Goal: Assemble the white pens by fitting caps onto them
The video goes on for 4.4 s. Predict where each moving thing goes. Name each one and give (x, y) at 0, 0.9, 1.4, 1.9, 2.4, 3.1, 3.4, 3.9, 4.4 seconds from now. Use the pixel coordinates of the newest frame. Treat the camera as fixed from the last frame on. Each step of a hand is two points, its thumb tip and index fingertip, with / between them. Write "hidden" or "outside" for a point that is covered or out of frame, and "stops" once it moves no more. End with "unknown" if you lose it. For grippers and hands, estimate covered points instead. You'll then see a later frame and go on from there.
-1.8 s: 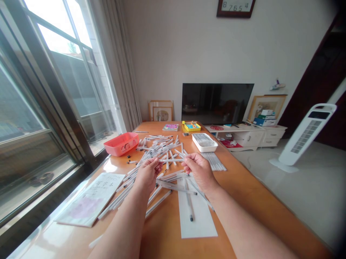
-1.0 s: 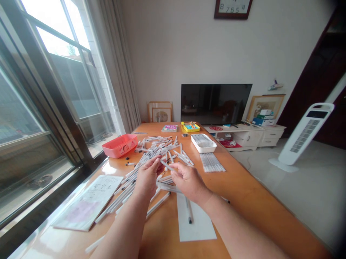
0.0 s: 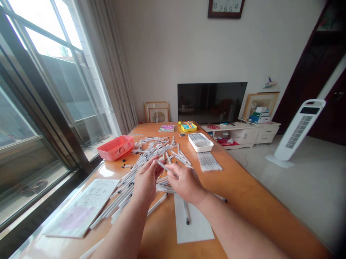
white pen: (166, 168) (163, 169) (166, 165) (179, 160) (186, 161) (191, 161) (192, 162) stops
left hand: (159, 161)/(158, 156) (152, 162)/(147, 160) (154, 160)/(150, 160) (168, 166)/(165, 168) (169, 166)/(166, 169) (166, 167)/(165, 170) (166, 167)/(166, 170) (167, 167)/(166, 170) (162, 164)/(161, 166)
right hand: (171, 174)/(166, 167) (179, 170)/(178, 176) (181, 167)/(181, 171) (182, 158)/(182, 160) unknown

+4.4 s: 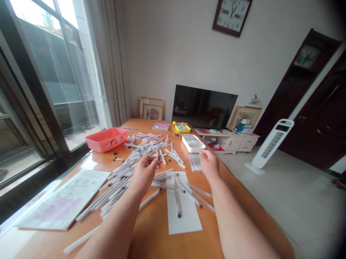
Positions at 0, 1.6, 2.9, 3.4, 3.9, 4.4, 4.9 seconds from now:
left hand: (161, 159)/(158, 162) (135, 154)/(133, 155) (136, 155)/(135, 156) (134, 154)/(133, 156) (149, 158)/(146, 160) (154, 171)/(155, 170) (149, 164)/(148, 162)
right hand: (202, 153)/(199, 152) (188, 169)/(187, 170) (173, 169)/(169, 162) unknown

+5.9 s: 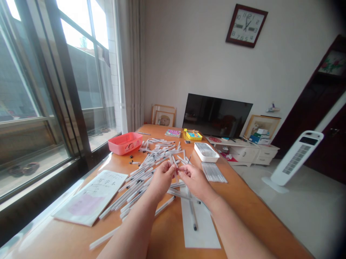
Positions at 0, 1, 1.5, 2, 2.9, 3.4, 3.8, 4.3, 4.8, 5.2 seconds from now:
white pen: (174, 163) (181, 174) (183, 177) (187, 176) (192, 168) (184, 164) (180, 160) (183, 164) (191, 164) (191, 170)
thin pen refill: (189, 162) (201, 163) (197, 167) (193, 171) hidden hidden hidden hidden hidden hidden
left hand: (179, 165)/(177, 169) (186, 176)/(186, 180) (186, 180)/(187, 183) (188, 181)/(189, 184) (173, 166)/(173, 167) (164, 164)/(165, 164) (163, 163)/(165, 164) (170, 167)/(172, 169) (187, 173)/(186, 180) (191, 175)/(190, 182)
right hand: (182, 173)/(180, 172) (215, 154)/(209, 159) (209, 156)/(203, 161) (200, 161)/(198, 162) (199, 162)/(194, 163) (186, 173)/(181, 168) (180, 172)/(177, 171) (185, 165)/(183, 168) (196, 166)/(192, 170) (196, 167)/(192, 173)

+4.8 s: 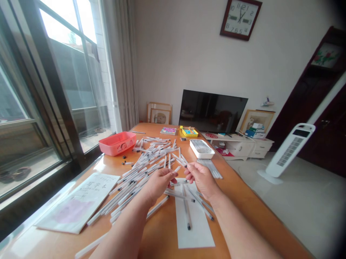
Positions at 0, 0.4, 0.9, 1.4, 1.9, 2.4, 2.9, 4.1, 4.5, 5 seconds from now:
white pen: (183, 163) (184, 170) (184, 171) (182, 174) (182, 176) (182, 177) (183, 177) (187, 176) stops
left hand: (179, 173)/(178, 180) (183, 175)/(182, 181) (183, 176)/(182, 182) (184, 176)/(182, 185) (183, 179)/(180, 186) (184, 179)/(181, 186) (184, 180)/(182, 187) (186, 181)/(185, 184) stops
right hand: (188, 165)/(185, 169) (188, 166)/(185, 172) (188, 167)/(185, 173) (186, 169)/(184, 174) (185, 170)/(187, 177) (187, 169)/(188, 177) (190, 167)/(189, 179) (188, 169)/(193, 179) stops

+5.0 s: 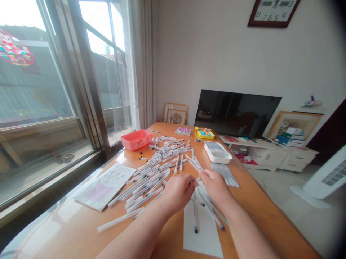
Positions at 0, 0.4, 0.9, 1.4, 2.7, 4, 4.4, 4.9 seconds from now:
white pen: (198, 180) (199, 179) (196, 178) (194, 177) (231, 168) (226, 166) stops
left hand: (196, 184)/(195, 187) (196, 184)/(196, 187) (194, 180)/(193, 184) (194, 180)/(193, 182) (164, 154)/(161, 156) (177, 177)/(180, 176) (176, 161)/(176, 160) (188, 159)/(186, 159)
right hand: (200, 171)/(205, 182) (201, 170)/(205, 182) (196, 171)/(199, 184) (197, 170)/(197, 179) (240, 168)/(238, 170) (236, 166)/(234, 168) stops

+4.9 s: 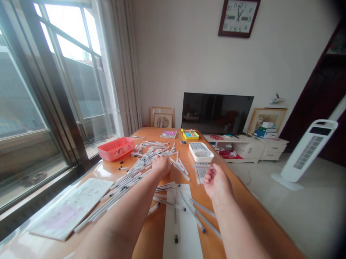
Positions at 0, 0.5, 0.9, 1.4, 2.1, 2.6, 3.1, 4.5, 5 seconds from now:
white pen: (204, 167) (202, 169) (188, 169) (186, 171) (178, 170) (168, 175) (168, 176) (165, 174) (197, 161)
left hand: (170, 163)/(169, 164) (172, 164)/(172, 165) (174, 174)/(173, 174) (175, 177)/(174, 176) (168, 172)/(168, 170) (164, 169)/(165, 167) (165, 169)/(166, 168) (155, 165)/(155, 160) (157, 163)/(156, 161)
right hand: (214, 164)/(211, 167) (212, 164)/(209, 167) (204, 163)/(203, 164) (202, 161)/(202, 164) (191, 164)/(191, 168) (174, 177)/(174, 178) (171, 178)/(171, 181) (175, 180)/(174, 182) (202, 168)/(202, 171)

